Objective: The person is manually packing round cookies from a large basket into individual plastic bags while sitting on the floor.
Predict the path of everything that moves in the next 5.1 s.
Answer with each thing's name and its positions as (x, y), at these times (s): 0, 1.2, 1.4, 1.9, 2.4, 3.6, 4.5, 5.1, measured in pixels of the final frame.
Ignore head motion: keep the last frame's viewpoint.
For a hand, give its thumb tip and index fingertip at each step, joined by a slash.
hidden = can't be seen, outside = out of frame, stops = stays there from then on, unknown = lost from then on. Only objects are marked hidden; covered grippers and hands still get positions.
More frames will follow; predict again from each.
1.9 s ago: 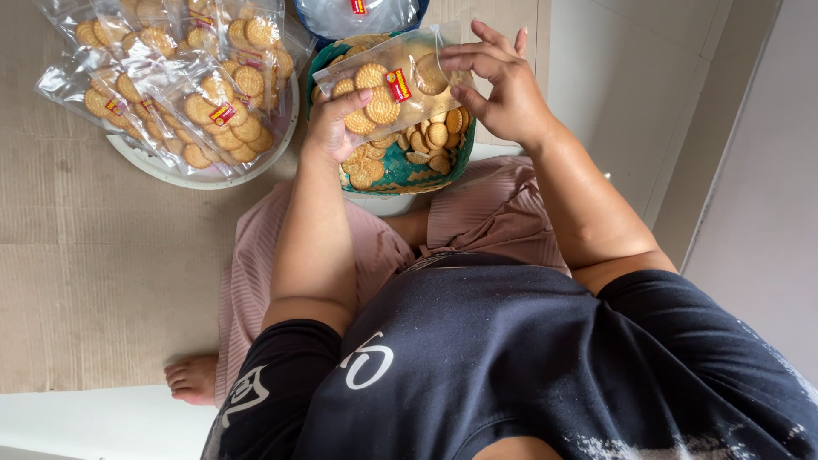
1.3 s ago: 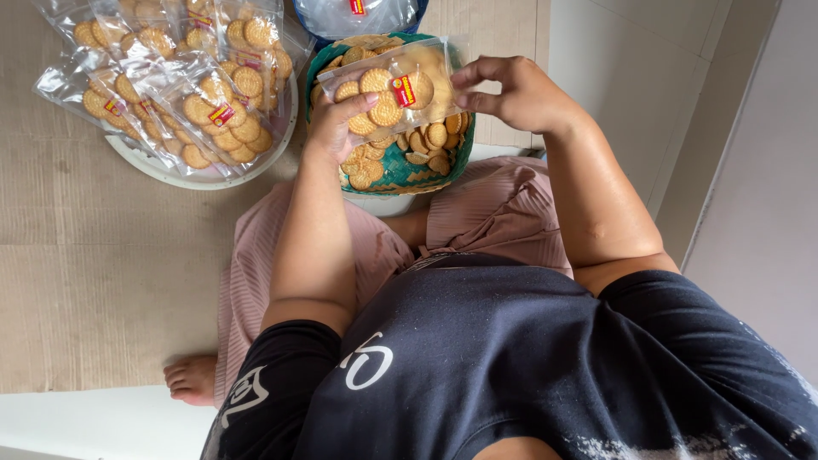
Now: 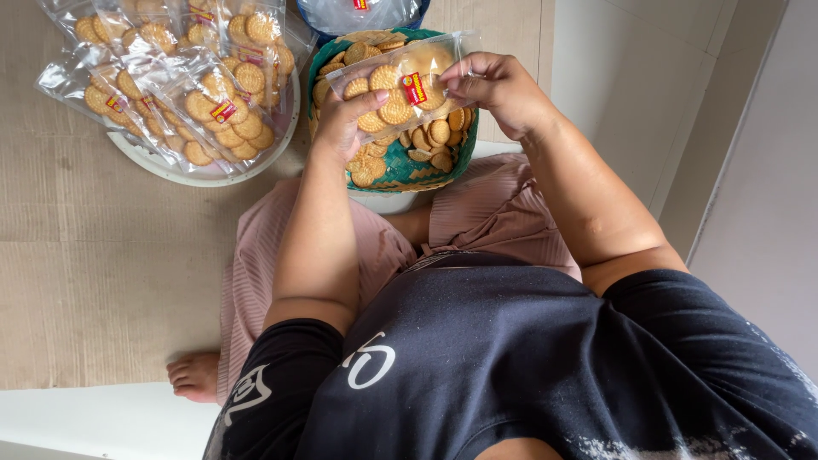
clear plastic cookie bag with red label: (400, 91) (424, 98) (429, 113) (368, 61) (369, 61) (404, 97) (414, 108) (416, 109)
round golden cookie: (427, 91) (426, 88) (429, 108) (354, 48) (357, 55) (392, 98) (402, 108) (404, 110)
round golden cookie: hidden hidden hidden hidden hidden (469, 30) (435, 70) (428, 90)
left hand: (381, 98)/(373, 72) (358, 82)/(405, 77) (391, 111)/(408, 111) (363, 75)/(361, 52) (371, 83)/(364, 62) (404, 123)/(402, 90) (408, 130)/(412, 96) (411, 132)/(415, 104)
right hand: (451, 87)/(446, 80) (466, 87)/(447, 77) (467, 99)/(450, 93) (442, 71)/(436, 61) (376, 167)/(362, 151) (481, 36)/(482, 15) (453, 70)/(449, 56) (443, 96)/(431, 80)

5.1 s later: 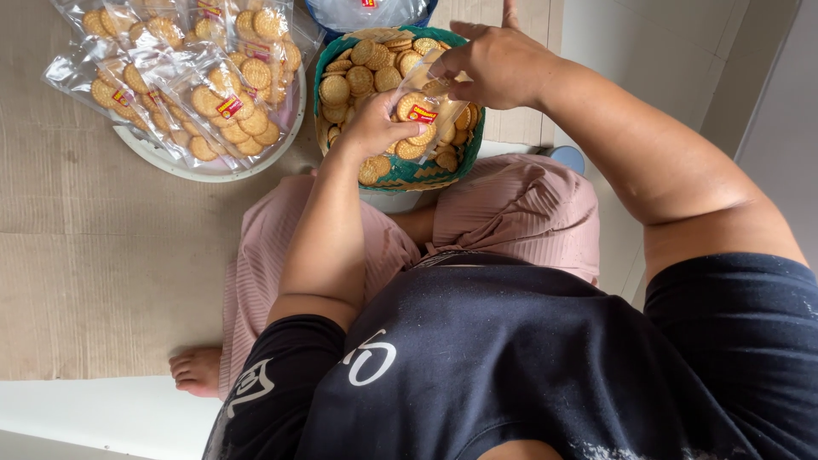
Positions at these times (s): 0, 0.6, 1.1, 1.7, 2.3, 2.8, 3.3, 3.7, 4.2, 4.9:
clear plastic cookie bag with red label: (423, 107) (425, 115) (426, 102) (421, 101) (415, 95) (375, 69) (371, 56) (387, 64) (388, 71) (391, 73)
round golden cookie: (412, 109) (413, 104) (415, 100) (410, 97) (404, 94) (363, 68) (357, 61) (374, 64) (375, 69) (376, 71)
round golden cookie: (436, 88) (431, 103) (438, 99) (428, 101) (424, 98) (389, 63) (384, 57) (399, 60) (400, 68) (402, 70)
left hand: (418, 131)/(423, 102) (419, 137)/(423, 113) (426, 130)/(427, 93) (421, 118)/(423, 84) (416, 111)/(417, 78) (385, 83)/(373, 46) (378, 76)/(367, 42) (391, 81)/(385, 45) (392, 85)/(386, 48) (394, 87)/(387, 52)
right hand: (451, 95)/(439, 78) (444, 109)/(444, 99) (437, 81)/(442, 76) (445, 85)/(434, 79) (431, 78)/(420, 69) (432, 53)/(428, 48) (392, 145)/(376, 134) (375, 167)/(364, 162) (376, 178)/(358, 172) (407, 171)/(404, 163)

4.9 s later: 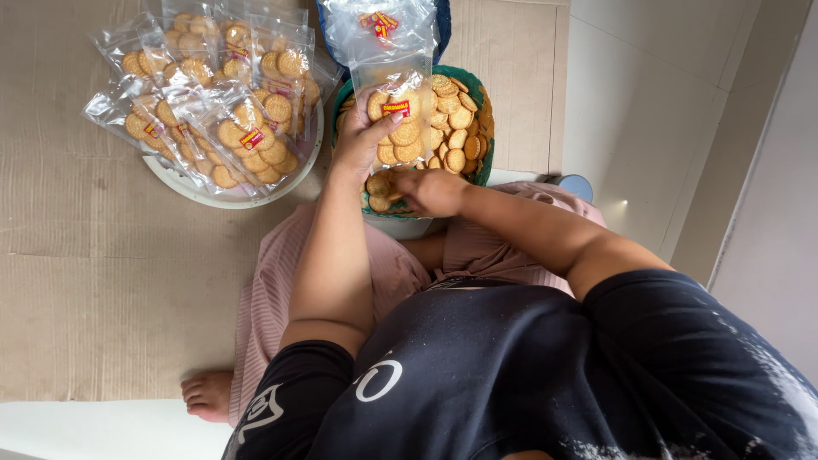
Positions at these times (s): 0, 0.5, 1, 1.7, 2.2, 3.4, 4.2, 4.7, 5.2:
clear plastic cookie bag with red label: (395, 107) (415, 125) (422, 133) (421, 134) (427, 140) (428, 134) (395, 117) stops
round golden cookie: (381, 106) (400, 124) (408, 134) (407, 133) (414, 140) hidden hidden hidden hidden
round golden cookie: (405, 105) (421, 131) (427, 142) (429, 141) (436, 149) (437, 139) (409, 124) (405, 124) (402, 126)
round golden cookie: hidden (478, 45) (454, 79) (435, 93) (433, 120) (423, 111) (384, 104) (379, 103) (378, 103)
left hand: (397, 121)/(391, 89) (410, 145)/(417, 106) (417, 155)/(428, 119) (419, 154)/(428, 119) (422, 157)/(432, 122) (430, 151)/(432, 117) (394, 110)/(399, 98) (394, 117)/(391, 89) (392, 118)/(391, 92)
right hand: (411, 198)/(408, 190) (495, 44)/(493, 28) (459, 71)/(451, 61) (454, 111)/(435, 84) (448, 121)/(440, 112) (437, 109)/(437, 93) (454, 54)/(455, 59) (456, 164)/(458, 140) (447, 166)/(454, 161)

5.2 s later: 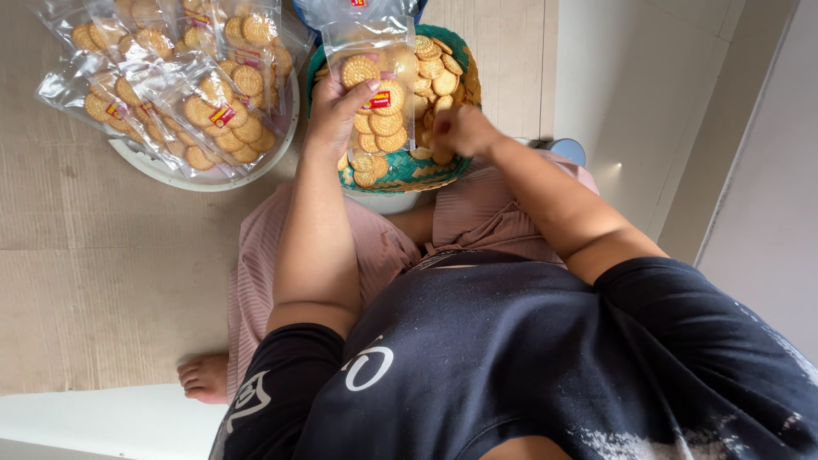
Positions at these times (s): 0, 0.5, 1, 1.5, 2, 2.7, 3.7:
clear plastic cookie bag with red label: (374, 89) (376, 94) (399, 112) (404, 119) (399, 119) (397, 118) (401, 125)
round golden cookie: (387, 97) (389, 102) (406, 123) (405, 129) (400, 128) (397, 128) (402, 138)
round golden cookie: (360, 73) (363, 77) (390, 98) (396, 106) stops
round golden cookie: hidden (466, 62) (456, 26) (435, 65) (427, 88) (422, 98) (421, 114)
left hand: (376, 89)/(374, 61) (377, 91)/(377, 61) (399, 118)/(404, 87) (403, 123)/(411, 93) stops
right hand: (437, 141)/(444, 135) (474, 65)/(473, 52) (460, 32)/(460, 0) (438, 72)/(435, 54) (443, 85)/(431, 81) (443, 86)/(431, 83) (434, 92)/(421, 93)

